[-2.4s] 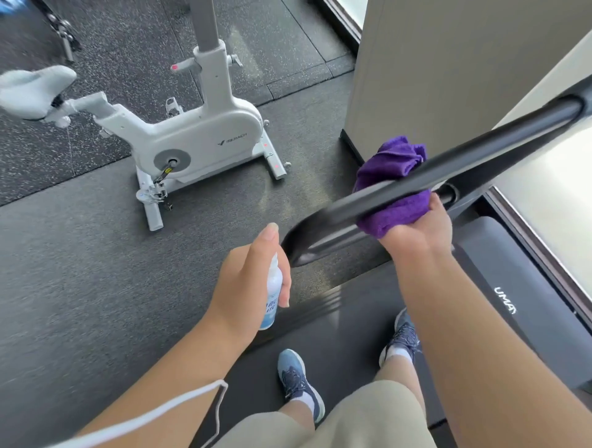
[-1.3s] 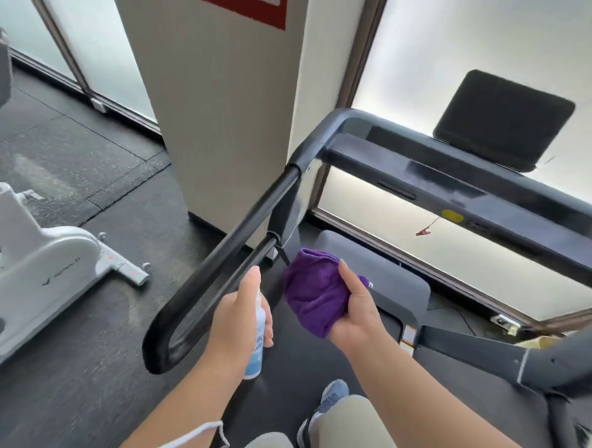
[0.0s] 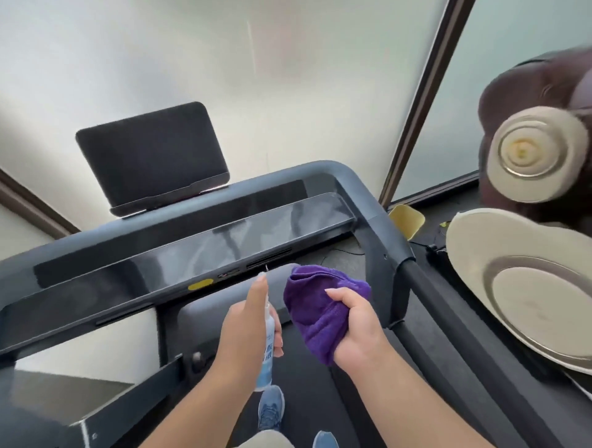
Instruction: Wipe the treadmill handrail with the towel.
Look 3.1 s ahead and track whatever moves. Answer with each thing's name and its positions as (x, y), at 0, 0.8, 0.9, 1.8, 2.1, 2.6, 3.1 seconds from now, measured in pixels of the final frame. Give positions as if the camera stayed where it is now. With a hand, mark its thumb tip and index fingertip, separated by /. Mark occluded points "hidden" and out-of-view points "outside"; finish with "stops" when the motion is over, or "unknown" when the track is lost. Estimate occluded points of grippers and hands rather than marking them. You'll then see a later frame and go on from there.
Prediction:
purple towel: (319, 308) (350, 307) (359, 303) (507, 310) (522, 318) (397, 218) (355, 178)
small white spray bottle with blue label: (267, 346) (309, 196) (312, 204) (335, 257) (359, 263) (323, 224) (296, 199)
left hand: (264, 277)/(278, 329) (339, 153)/(329, 180) (345, 160)/(332, 190) (379, 216)/(359, 244) (393, 216)/(377, 254) (349, 183)/(337, 219) (324, 163)/(311, 194)
right hand: (318, 295)/(318, 292) (358, 299)/(361, 286) (368, 294)/(369, 281) (542, 306)/(549, 301) (567, 308)/(554, 294) (384, 206)/(385, 210) (325, 183)/(347, 161)

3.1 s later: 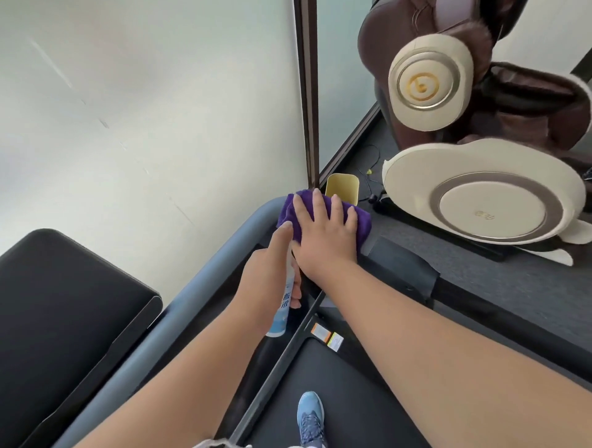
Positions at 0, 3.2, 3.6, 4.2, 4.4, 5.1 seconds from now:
purple towel: (322, 211) outside outside outside outside outside
left hand: (290, 226)/(298, 277) outside outside/(578, 357) outside outside outside
right hand: (290, 233)/(301, 194) outside outside (576, 352)/(578, 344) outside outside

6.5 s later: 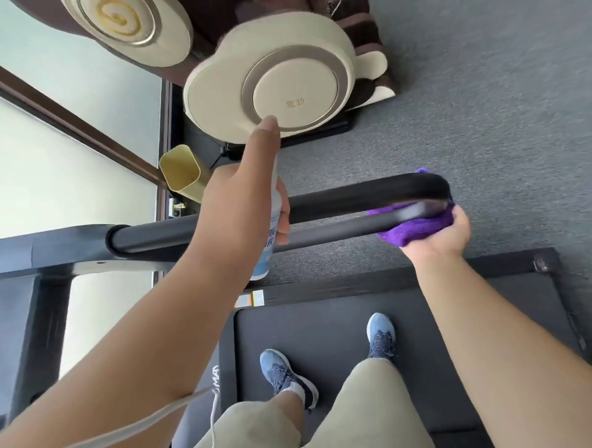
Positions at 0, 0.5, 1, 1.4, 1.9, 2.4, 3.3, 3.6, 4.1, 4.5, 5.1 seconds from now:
purple towel: (414, 224) (294, 250) (284, 270) (366, 285) (380, 286) (384, 221) (272, 234) (342, 224) (401, 223) (337, 223) (227, 218)
small white spray bottle with blue label: (271, 224) (196, 264) (181, 279) (315, 322) (314, 283) (274, 303) (221, 315) (265, 311) (302, 281) (236, 311) (175, 331)
left hand: (271, 122)/(279, 218) (195, 178)/(213, 259) (165, 201)/(186, 283) (320, 230)/(332, 288) (294, 224)/(318, 275) (261, 250)/(277, 309) (207, 259)/(227, 320) (248, 244)/(269, 310) (284, 216)/(301, 287) (218, 252)/(243, 313) (155, 274)/(187, 333)
right hand: (448, 207)/(431, 183) (315, 245)/(299, 227) (306, 250)/(287, 248) (401, 269)/(370, 267) (421, 266)/(393, 261) (339, 230)/(359, 217) (243, 258)/(256, 231) (320, 246)/(330, 214) (406, 231)/(400, 212) (308, 219)/(325, 239) (248, 214)/(234, 201)

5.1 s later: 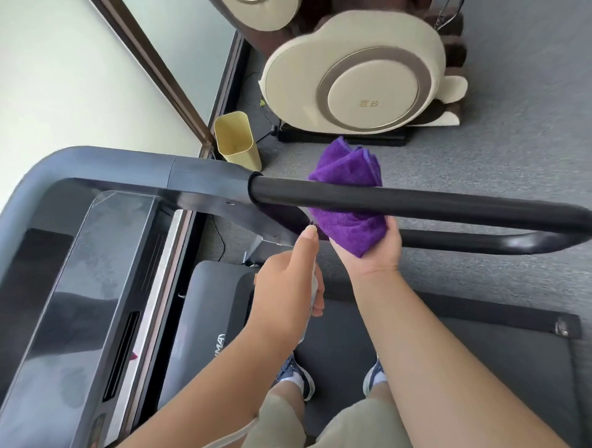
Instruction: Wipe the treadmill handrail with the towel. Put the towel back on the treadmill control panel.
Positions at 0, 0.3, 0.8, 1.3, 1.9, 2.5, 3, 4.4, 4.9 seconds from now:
purple towel: (349, 196) (464, 229) (509, 236) (417, 236) (338, 249) (210, 243) outside outside outside
small white spray bottle with blue label: (313, 291) (388, 302) (498, 298) (426, 287) (270, 285) (131, 376) outside outside outside
left hand: (313, 231)/(312, 297) (404, 235)/(390, 307) (546, 219)/(501, 298) (446, 206)/(433, 290) (249, 202)/(278, 268) outside/(141, 339) outside outside outside
right hand: (374, 199)/(362, 182) (491, 231)/(489, 212) (532, 237)/(536, 220) (416, 237)/(413, 240) (336, 232)/(335, 243) (174, 223)/(202, 229) outside outside outside

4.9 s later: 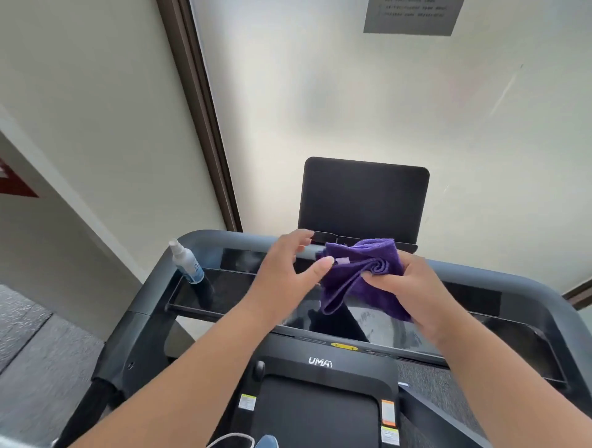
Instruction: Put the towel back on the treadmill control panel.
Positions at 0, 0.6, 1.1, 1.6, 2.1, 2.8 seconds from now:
purple towel: (361, 275) (384, 297) (379, 319) (381, 316) (367, 311) (251, 283)
left hand: (329, 263)/(312, 232) (358, 252)/(362, 259) (365, 332)/(352, 301) (351, 279)/(353, 282) (345, 286)/(339, 292) (229, 280)/(222, 258)
right hand: (366, 275)/(357, 261) (401, 267)/(395, 266) (396, 320)/(407, 324) (420, 307)/(422, 313) (391, 300)/(395, 306) (268, 270)/(273, 273)

